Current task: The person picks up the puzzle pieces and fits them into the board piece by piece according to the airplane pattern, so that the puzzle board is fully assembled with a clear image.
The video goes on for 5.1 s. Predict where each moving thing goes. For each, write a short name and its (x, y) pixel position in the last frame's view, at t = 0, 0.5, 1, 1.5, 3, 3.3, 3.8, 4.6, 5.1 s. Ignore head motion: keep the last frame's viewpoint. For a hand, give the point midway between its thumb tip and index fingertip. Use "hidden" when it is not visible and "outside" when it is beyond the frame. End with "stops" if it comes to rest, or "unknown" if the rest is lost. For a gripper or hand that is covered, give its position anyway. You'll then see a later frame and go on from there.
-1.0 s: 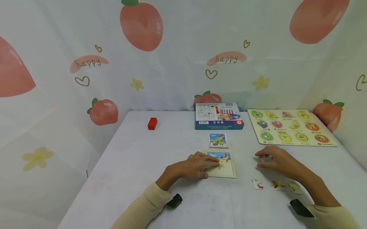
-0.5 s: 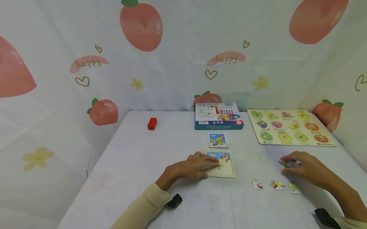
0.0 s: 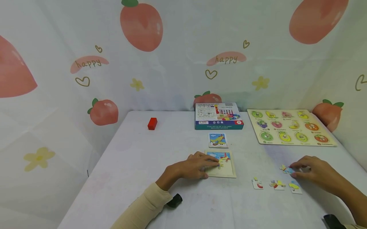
blue and yellow puzzle piece: (287, 170) (286, 169) (284, 168) (262, 162) (225, 163) stops
right hand: (291, 172) (289, 172) (288, 171) (264, 164) (226, 166) (224, 167) (224, 166) (228, 164) (243, 176)

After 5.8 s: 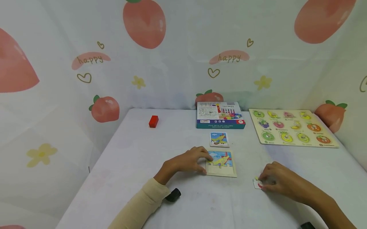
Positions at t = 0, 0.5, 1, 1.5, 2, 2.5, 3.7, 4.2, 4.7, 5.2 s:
white puzzle piece with red mark: (258, 184) (254, 181) (235, 172) (218, 168) (213, 167) stops
right hand: (260, 189) (254, 187) (235, 176) (219, 172) (213, 171) (213, 172) (215, 172) stops

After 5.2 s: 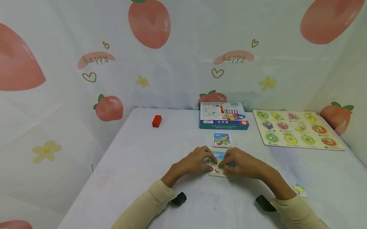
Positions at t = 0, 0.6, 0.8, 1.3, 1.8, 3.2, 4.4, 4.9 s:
red, yellow and gray puzzle piece: (284, 187) (284, 187) (284, 187) (282, 187) (282, 187) (246, 169) (222, 167) (222, 168)
right hand: (220, 172) (250, 174) (263, 180) (283, 188) (284, 190) (248, 174) (224, 173) (223, 174)

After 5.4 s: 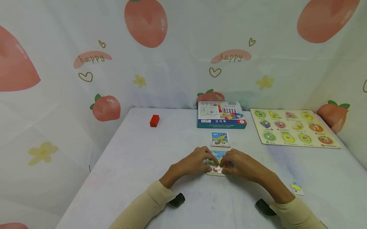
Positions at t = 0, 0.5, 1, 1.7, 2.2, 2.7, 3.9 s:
puzzle piece with yellow wing tip: (297, 188) (297, 188) (297, 188) (298, 189) (298, 189) (299, 189) (266, 172)
right hand: (220, 172) (223, 172) (226, 169) (279, 180) (299, 190) (300, 192) (267, 178)

